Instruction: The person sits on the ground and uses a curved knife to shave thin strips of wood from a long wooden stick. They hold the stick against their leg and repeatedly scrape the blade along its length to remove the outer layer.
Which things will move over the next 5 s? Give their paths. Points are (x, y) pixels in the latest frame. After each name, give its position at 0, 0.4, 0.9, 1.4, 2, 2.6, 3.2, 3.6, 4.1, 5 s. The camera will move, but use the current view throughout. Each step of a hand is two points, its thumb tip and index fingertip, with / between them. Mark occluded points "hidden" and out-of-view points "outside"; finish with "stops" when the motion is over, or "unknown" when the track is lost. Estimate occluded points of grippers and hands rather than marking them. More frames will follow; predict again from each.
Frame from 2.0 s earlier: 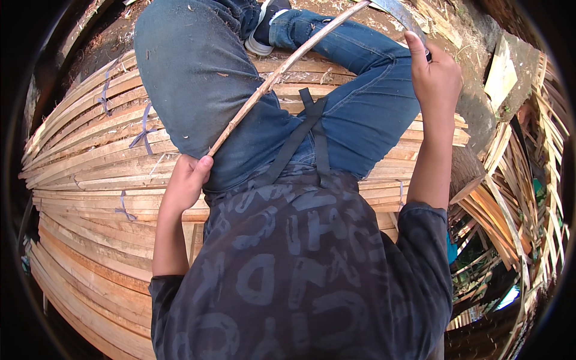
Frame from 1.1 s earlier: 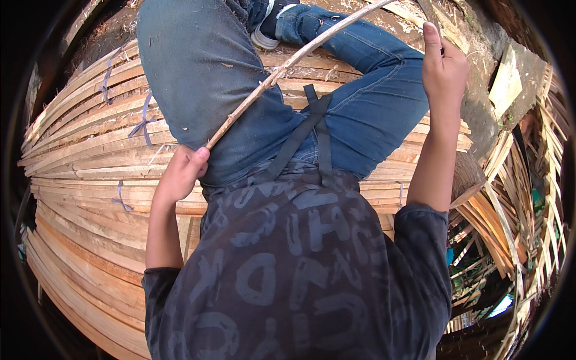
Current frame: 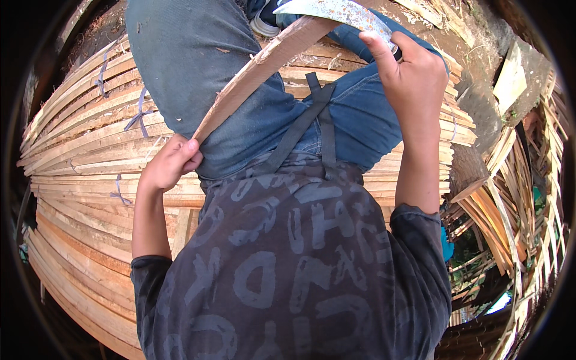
long wooden slat: (275, 56) (280, 52) (282, 48) (285, 44) (289, 42) (292, 43) (296, 49) (297, 50) (300, 48) (339, 33)
curved knife with wooden handle: (360, 18) (406, 12) (394, 16) (380, 17) (421, 15) (459, 19) (435, 39) (404, 36) (394, 40) (418, 23)
left hand: (194, 138)/(176, 167) (194, 134)/(178, 166) (193, 134)/(177, 167) (191, 137)/(175, 167) (191, 137)/(175, 169) (195, 135)/(177, 166) (210, 144)/(189, 170) (215, 145)/(191, 169) (220, 145)/(194, 170) (227, 142)/(197, 168)
right hand: (355, 38)/(395, 58) (394, 28)/(417, 51) (382, 33)/(410, 57) (376, 36)/(403, 52) (415, 21)/(428, 36) (446, 26)/(452, 45) (419, 68)/(433, 74) (400, 74)/(412, 67) (398, 77)/(405, 69) (423, 60)/(430, 53)

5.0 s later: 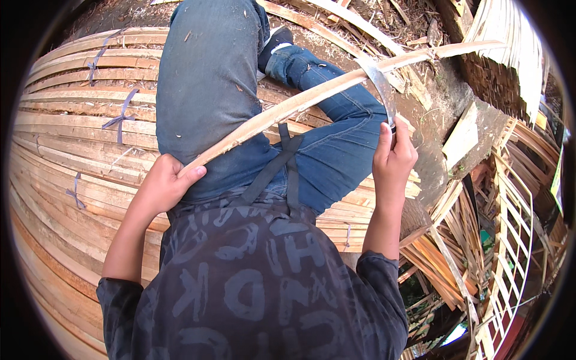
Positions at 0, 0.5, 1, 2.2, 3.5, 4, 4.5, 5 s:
long wooden slat: (320, 93) (327, 92) (332, 81) (273, 63) (280, 79) (281, 75) (282, 75) (288, 73)
curved knife with wooden handle: (385, 93) (383, 94) (407, 72) (340, 115) (359, 107) (400, 82) (362, 91) (421, 69)
left hand: (203, 169)/(169, 187) (202, 170)/(172, 182) (200, 168)/(176, 176) (182, 167)/(157, 182) (186, 160)/(165, 163) (189, 157)/(168, 164) (193, 154)/(168, 165) (193, 153)/(169, 167)
right hand: (382, 123)/(389, 117) (387, 123)/(394, 117) (410, 102)/(413, 106) (340, 155)/(360, 140) (364, 143)/(377, 126) (405, 114)/(414, 104) (370, 130)/(381, 117) (416, 98)/(423, 92)

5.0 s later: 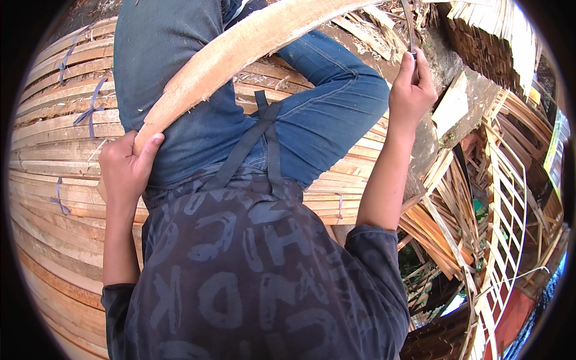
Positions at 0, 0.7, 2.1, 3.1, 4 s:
long wooden slat: (259, 34) (265, 38) outside (379, 31) (280, 19)
curved knife with wooden handle: (409, 25) (433, 33) (303, 37) (334, 46) (440, 63)
left hand: (160, 132)/(138, 152) (160, 131)/(133, 149) (134, 95)/(132, 130) (122, 126)/(114, 134) (85, 155)/(66, 161)
right hand: (406, 55)/(413, 50) (424, 58)/(431, 53) (287, 48)/(285, 54) (310, 53)/(304, 59) (411, 43)/(411, 55)

